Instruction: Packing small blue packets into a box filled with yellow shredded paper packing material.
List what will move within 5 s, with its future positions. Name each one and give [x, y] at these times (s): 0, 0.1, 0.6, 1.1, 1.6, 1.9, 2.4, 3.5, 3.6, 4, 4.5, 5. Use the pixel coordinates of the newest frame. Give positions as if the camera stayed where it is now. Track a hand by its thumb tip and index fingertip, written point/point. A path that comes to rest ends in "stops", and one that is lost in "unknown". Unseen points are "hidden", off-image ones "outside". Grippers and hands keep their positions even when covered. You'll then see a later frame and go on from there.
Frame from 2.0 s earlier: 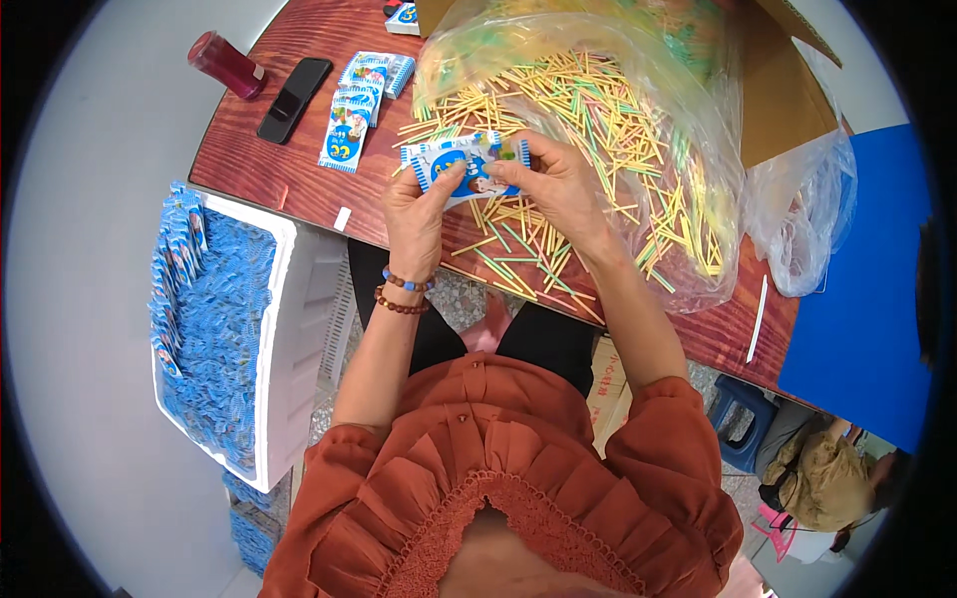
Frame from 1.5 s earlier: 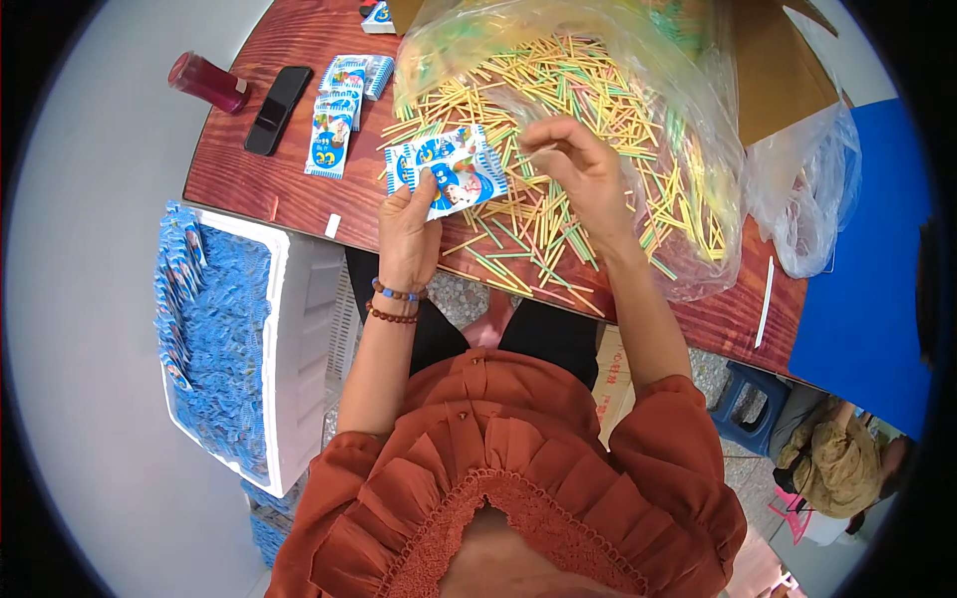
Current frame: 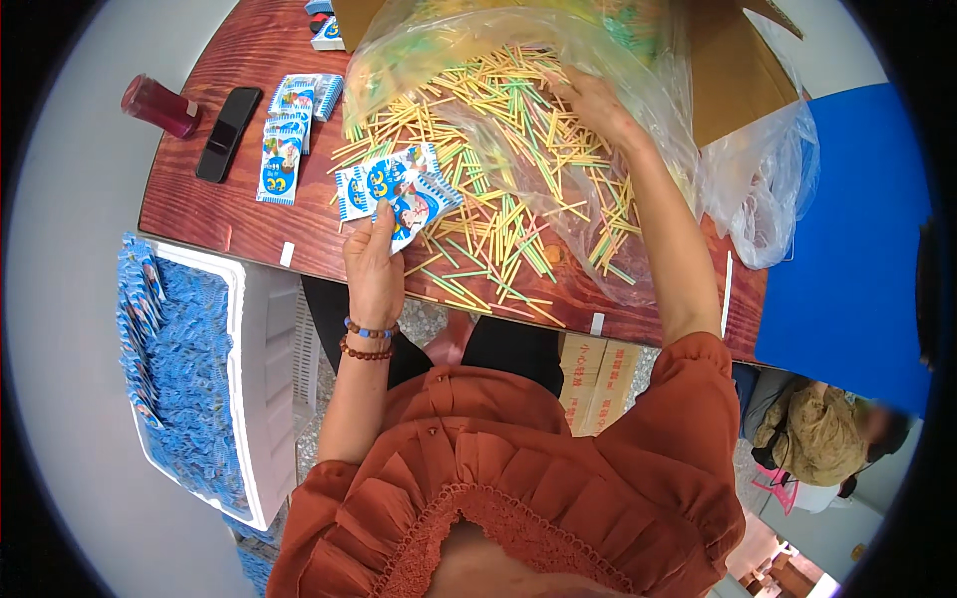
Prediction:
blue and white candy packet: [417, 206] [419, 207] [431, 183] [451, 178] [440, 188] [439, 178] [412, 176] [275, 171] stops
blue and white candy packet: hidden hidden hidden hidden hidden hidden hidden [400, 177] [399, 171] [391, 175] [419, 193] [433, 191]
bunch of colored candy straws: hidden [566, 78] [576, 85] [577, 96] [486, 148] [460, 153] hidden hidden hidden hidden hidden hidden
left hand: [377, 207]/[401, 200] [381, 206]/[404, 199] [397, 185]/[423, 184] [415, 181]/[436, 177] [402, 183]/[425, 172] [401, 180]/[424, 169] [383, 175]/[404, 156] [303, 198]/[287, 186] [322, 198]/[308, 184] [378, 168]/[380, 158] [394, 195]/[396, 186] [393, 190]/[400, 182]
right hand: [554, 85]/[560, 76] [559, 78]/[557, 73] [570, 76]/[558, 76] [574, 79]/[536, 84] [473, 145]/[448, 130] [466, 128]/[425, 112] [403, 164]/[405, 100] [409, 160]/[412, 141] [411, 157]/[415, 145] [407, 164]/[408, 156] [440, 181]/[438, 182] [458, 168]/[453, 173]

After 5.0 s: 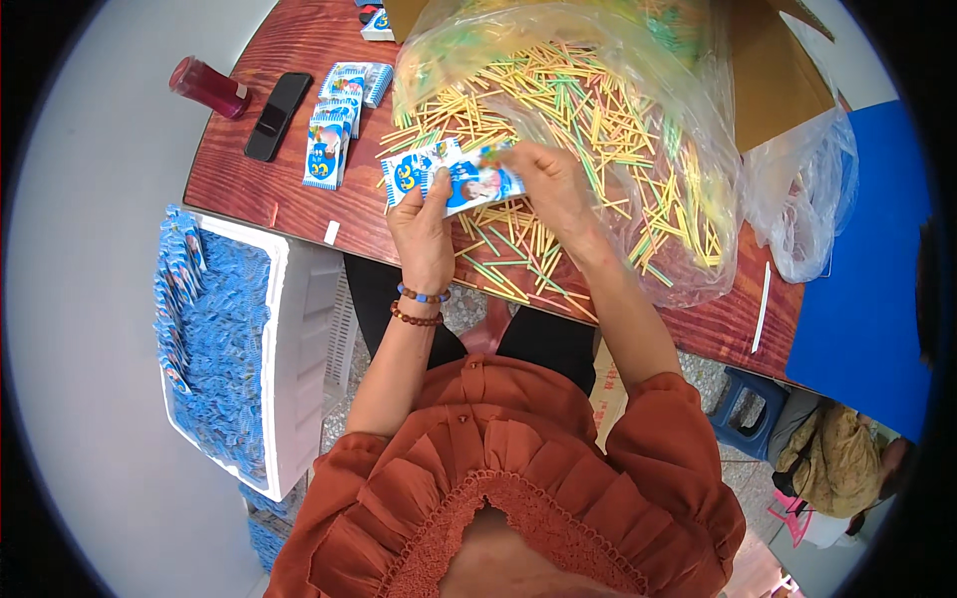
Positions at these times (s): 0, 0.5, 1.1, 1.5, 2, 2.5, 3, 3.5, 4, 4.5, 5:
blue and white candy packet: [478, 179] [473, 175] [480, 196] [479, 192] [492, 204] [482, 192] [470, 191] [469, 190] [468, 187] [480, 181] [472, 181]
bunch of colored candy straws: hidden hidden hidden hidden hidden hidden hidden hidden [650, 91] [627, 94] [608, 91]
left hand: [439, 176]/[446, 169] [435, 174]/[454, 173] [459, 186]/[463, 177] [443, 178]/[461, 179] [452, 179]/[473, 195] [434, 176]/[460, 195] [424, 180]/[448, 193] [425, 181]/[447, 189] [429, 178]/[454, 183] [442, 173]/[464, 177] [433, 173]/[453, 174]
right hand: [503, 158]/[498, 163] [531, 180]/[527, 161] [511, 184]/[510, 182] [556, 168]/[541, 158] [503, 232]/[490, 206] [604, 116]/[618, 114] [608, 132]/[625, 126] [610, 122]/[614, 110] [640, 108]/[637, 104] [614, 96]/[609, 99] [545, 106]/[571, 94]

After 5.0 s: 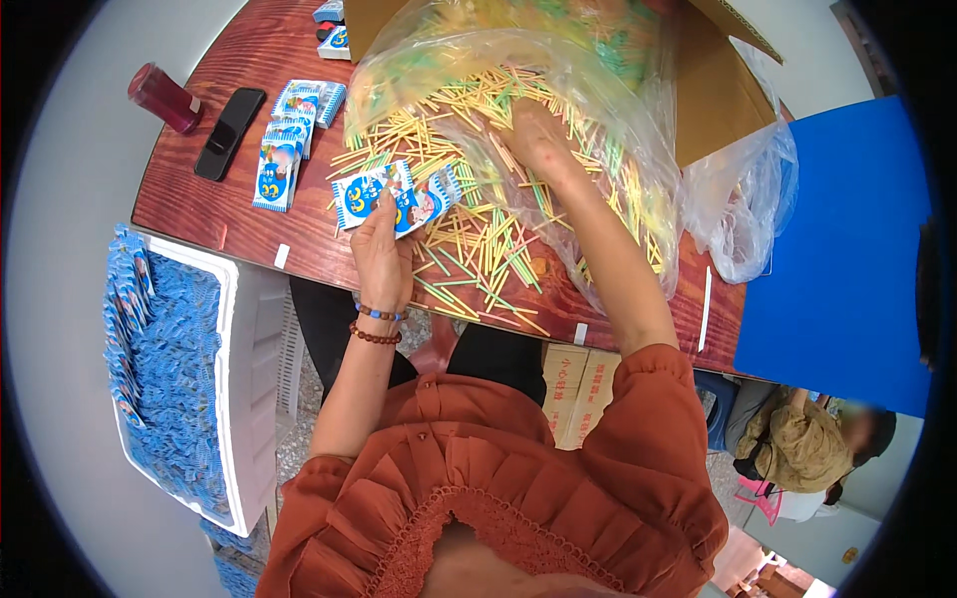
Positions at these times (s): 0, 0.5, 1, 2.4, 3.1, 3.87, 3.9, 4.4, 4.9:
blue and white candy packet: [423, 202] [423, 202] [436, 186] [439, 185] [390, 163] [274, 190] stops
bunch of colored candy straws: [555, 112] [537, 110] [529, 118] [489, 165] hidden hidden hidden hidden hidden
left hand: [386, 195]/[405, 195] [383, 201]/[399, 188] [399, 184]/[420, 187] [396, 181]/[423, 185] [361, 179]/[375, 160] [261, 211]/[243, 203] [262, 210]/[242, 203] [319, 190]/[299, 173] [374, 169]/[376, 163]
right hand: [493, 128]/[518, 116] [528, 113]/[517, 111] [531, 111]/[515, 105] [476, 153]/[457, 127] [408, 157]/[402, 141] [344, 159]/[353, 149] [363, 161]/[375, 149] [396, 153]/[396, 152] [411, 168]/[409, 163]

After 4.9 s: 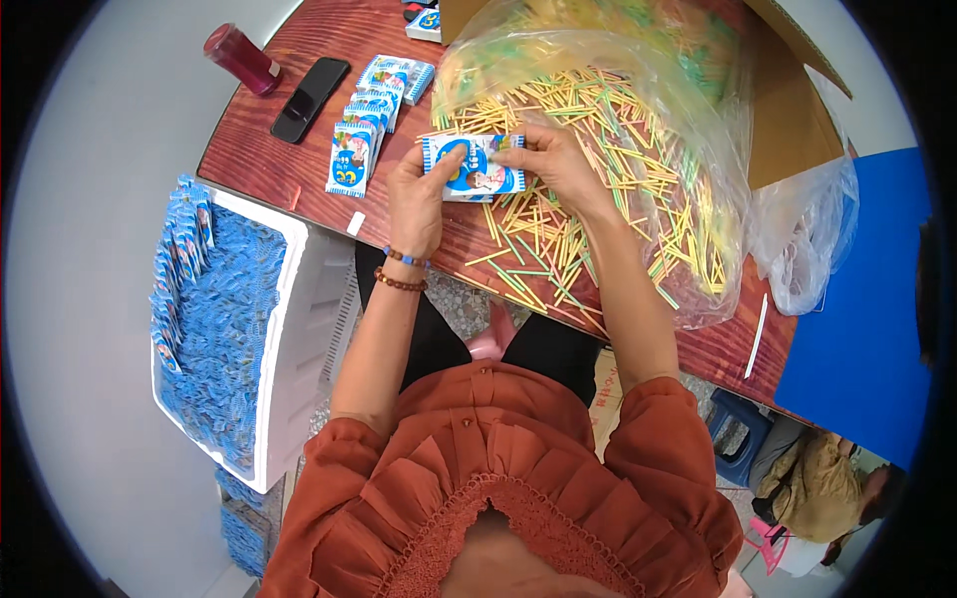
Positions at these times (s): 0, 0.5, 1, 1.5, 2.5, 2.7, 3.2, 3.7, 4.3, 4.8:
blue and white candy packet: [474, 164] [502, 190] [503, 205] [497, 192] [507, 189] [522, 183] [527, 185] [526, 181] [496, 160] [387, 175]
bunch of colored candy straws: hidden hidden hidden hidden [626, 100] [652, 112] [621, 150] [571, 171] hidden hidden
left hand: [460, 150]/[461, 145] [466, 174]/[482, 174] [475, 181]/[496, 187] [456, 178]/[479, 186] [469, 176]/[492, 181] [483, 172]/[503, 175] [484, 168]/[507, 175] [487, 167]/[510, 164] [456, 163]/[478, 145] [364, 184]/[369, 171]
right hand: [495, 154]/[494, 149] [563, 161]/[548, 172] [522, 235]/[507, 215] [555, 79]/[571, 71] [613, 96]/[601, 103] [642, 105]/[625, 103] [613, 141]/[593, 133] [588, 140]/[554, 119] [507, 167]/[510, 138] [414, 158]/[414, 159]

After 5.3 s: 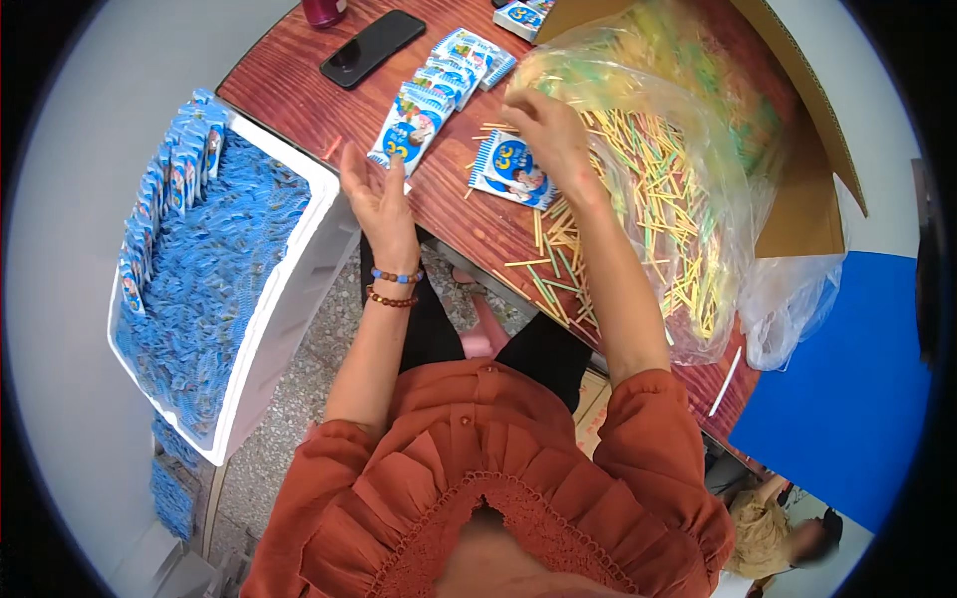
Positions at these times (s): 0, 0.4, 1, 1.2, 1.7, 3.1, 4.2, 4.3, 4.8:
blue and white candy packet: [513, 169] [524, 157] [555, 195] [557, 204] [567, 202] [540, 205] [599, 205] stops
bunch of colored candy straws: hidden hidden hidden hidden hidden [621, 114] [689, 192] [683, 199] [643, 199]
left hand: [395, 159]/[354, 145] [470, 164]/[467, 145] [540, 173]/[540, 168] [535, 179]/[535, 173] [533, 175]/[546, 176] [506, 181]/[522, 188] [559, 180]/[573, 190] [558, 178]/[574, 189] [552, 177]/[570, 179]
right hand: [502, 115]/[511, 108] [553, 152]/[554, 150] [570, 196]/[567, 190] [576, 199]/[569, 196] [587, 231]/[587, 208] [618, 122]/[613, 110] [700, 181]/[669, 175] [695, 189]/[667, 181] [648, 195]/[624, 167]

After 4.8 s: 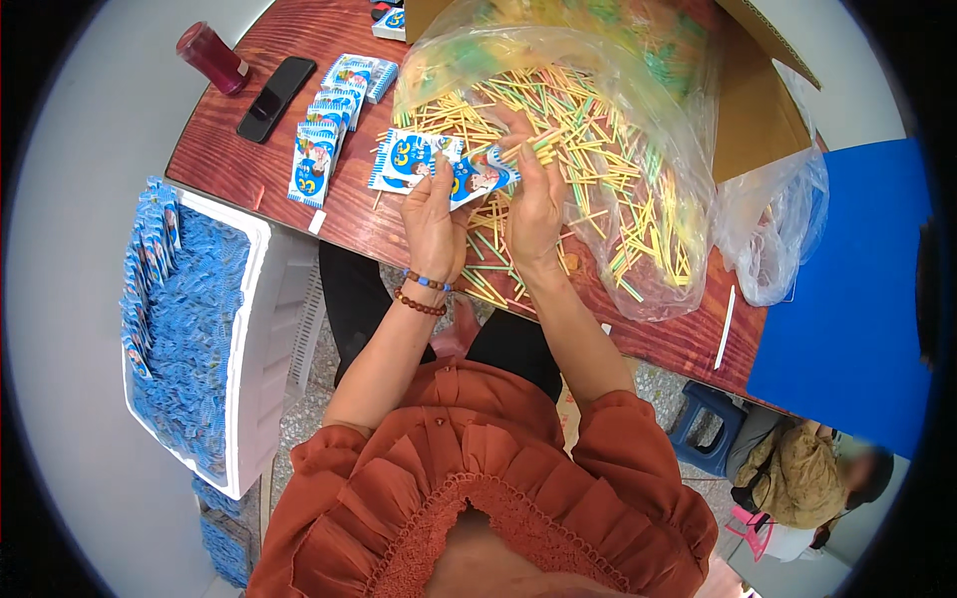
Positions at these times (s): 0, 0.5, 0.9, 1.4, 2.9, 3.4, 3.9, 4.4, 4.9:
blue and white candy packet: [478, 176] [457, 164] [421, 151] [305, 174] [312, 170] stops
blue and white candy packet: hidden hidden hidden [429, 160] [416, 170] [441, 189] [447, 186] [451, 180] [463, 203]
left hand: [439, 163]/[461, 159] [423, 156]/[441, 143] [390, 159]/[414, 137] [311, 203]/[295, 188] [399, 159]/[400, 149] [416, 177]/[417, 166] [416, 180]/[425, 171] [414, 176]/[429, 168] [430, 181]/[448, 191]
right hand: [531, 146]/[502, 127] [518, 135]/[507, 98] [442, 162]/[438, 145] [316, 160]/[327, 166] [430, 160]/[438, 151] [461, 172]/[461, 178] [476, 178]/[469, 190] [499, 192]/[505, 157] [486, 233]/[472, 213]

